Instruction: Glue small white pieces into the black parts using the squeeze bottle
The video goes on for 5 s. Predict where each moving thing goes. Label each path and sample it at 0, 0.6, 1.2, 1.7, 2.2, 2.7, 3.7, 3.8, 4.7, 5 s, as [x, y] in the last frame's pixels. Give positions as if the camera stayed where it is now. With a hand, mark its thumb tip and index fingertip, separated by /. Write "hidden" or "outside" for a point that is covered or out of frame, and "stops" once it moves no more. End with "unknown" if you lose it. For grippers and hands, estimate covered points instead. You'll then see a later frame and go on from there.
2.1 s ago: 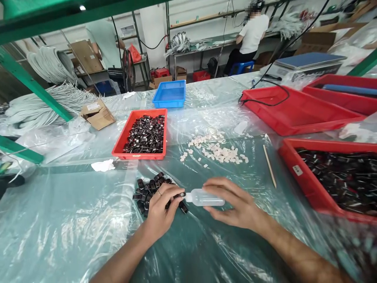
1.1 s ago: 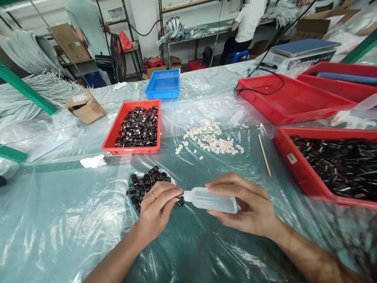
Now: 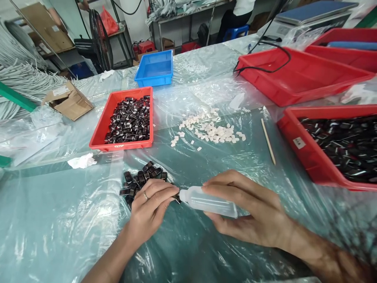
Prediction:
translucent squeeze bottle: [209, 201] [208, 179] [204, 188] [210, 195] [210, 208] [211, 204] [210, 213] [211, 208] [195, 164] [195, 164]
small black plastic part: [176, 195] [168, 198] [170, 195] [170, 197] [172, 201] [176, 203] [177, 202] [177, 202] [178, 202] [181, 204]
left hand: [172, 197]/[181, 193] [166, 195]/[180, 197] [172, 195]/[170, 193] [174, 197]/[172, 196] [175, 200]/[175, 199] [174, 199]/[178, 200] [176, 200]/[179, 200] [176, 199]/[179, 200] [180, 207]/[180, 202] [183, 210]/[185, 204]
right hand: [210, 207]/[200, 193] [211, 184]/[201, 174] [199, 196]/[198, 183] [205, 203]/[203, 188] [209, 211]/[200, 201] [207, 210]/[200, 194] [210, 216]/[196, 206] [209, 212]/[199, 200] [218, 145]/[213, 138] [222, 138]/[219, 142]

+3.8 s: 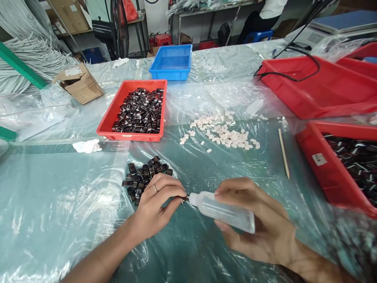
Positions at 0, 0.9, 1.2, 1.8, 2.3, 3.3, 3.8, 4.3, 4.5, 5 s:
translucent squeeze bottle: [223, 211] [205, 163] stops
small black plastic part: [184, 199] [183, 199] [186, 202] [186, 201] [191, 203] [183, 202] [183, 216] [187, 230] [186, 223] [173, 209]
small white piece: hidden hidden hidden [219, 177] [204, 204] [185, 204] hidden hidden hidden hidden
left hand: [183, 197]/[187, 198] [184, 205]/[186, 199] [187, 208]/[190, 202] [189, 203]/[189, 202] [196, 209]/[191, 206] [188, 200]/[184, 202] [190, 217]/[193, 216] [187, 231]/[195, 230] [189, 226]/[197, 225] [182, 209]/[176, 209]
right hand: [219, 215]/[214, 201] [232, 146]/[226, 139] [235, 140]/[231, 144] [225, 177]/[218, 177] [210, 209]/[210, 214] [219, 204]/[206, 197] [268, 116]/[261, 116] [243, 105]/[246, 101] [245, 106]/[248, 104] [230, 190]/[235, 187]

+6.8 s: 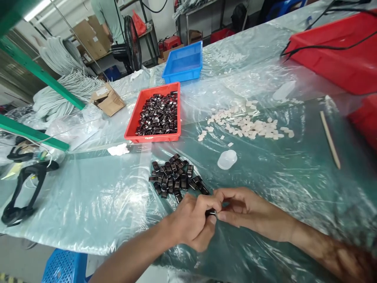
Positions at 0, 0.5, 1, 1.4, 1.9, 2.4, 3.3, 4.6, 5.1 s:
translucent squeeze bottle: [227, 160] [227, 160] [227, 160] [227, 160] [227, 160] [227, 160] [232, 175] [239, 187] [250, 186]
small black plastic part: hidden hidden hidden hidden hidden [208, 188] [199, 175] [206, 179] [205, 176]
right hand: [218, 222]/[222, 216] [223, 241]/[217, 212] [291, 136]/[275, 136] [286, 125]/[272, 129] [272, 133]/[261, 136] [251, 148]/[241, 145] [235, 181]/[224, 166] [236, 192]/[228, 176] [241, 190]/[238, 175]

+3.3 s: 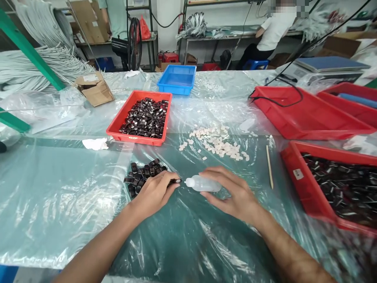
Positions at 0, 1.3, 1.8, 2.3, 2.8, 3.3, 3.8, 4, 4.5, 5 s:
translucent squeeze bottle: [203, 184] [208, 194] [217, 194] [212, 161] [211, 161] [211, 161] [211, 164] [207, 173] [209, 180] [220, 187]
small black plastic part: [176, 181] [181, 185] [181, 183] [177, 181] [179, 185] [178, 190] [174, 183] [173, 179] [173, 177] [175, 182]
left hand: [177, 183]/[179, 181] [178, 186]/[184, 185] [176, 184]/[184, 182] [175, 182]/[178, 170] [181, 186]/[184, 181] [185, 190]/[182, 192] [174, 186]/[178, 185] [174, 180]/[179, 178] [173, 179]/[177, 177] [175, 183]/[180, 180]
right hand: [205, 190]/[199, 175] [205, 199]/[201, 182] [209, 197]/[209, 183] [203, 166]/[209, 155] unknown

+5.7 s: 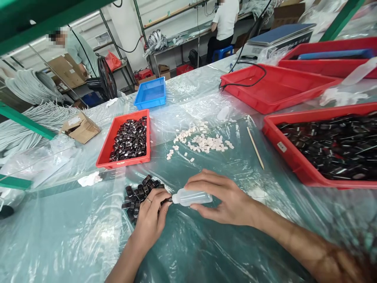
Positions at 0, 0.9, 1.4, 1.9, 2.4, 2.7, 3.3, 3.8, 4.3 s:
translucent squeeze bottle: [192, 197] [192, 194] [200, 157] [202, 164] stops
small black plastic part: [167, 200] [166, 200] [165, 199] [171, 202] [184, 199] [177, 203] [178, 211] [176, 214] [157, 202]
small white piece: hidden hidden hidden hidden hidden [231, 141] [181, 210] [179, 214] [157, 200]
left hand: [167, 201]/[172, 198] [165, 203]/[169, 198] [164, 200]/[167, 197] [171, 202]/[174, 199] [176, 207]/[179, 202] [177, 209]/[180, 204] [182, 215]/[181, 215] [180, 216]/[184, 217] [162, 203]/[164, 204]
right hand: [193, 204]/[187, 194] [194, 199]/[188, 188] [199, 163]/[196, 150] [220, 151]/[215, 144] [230, 146]/[228, 144] [229, 146]/[227, 146] [186, 213]/[182, 214] [184, 220]/[176, 217] [215, 158]/[204, 154]

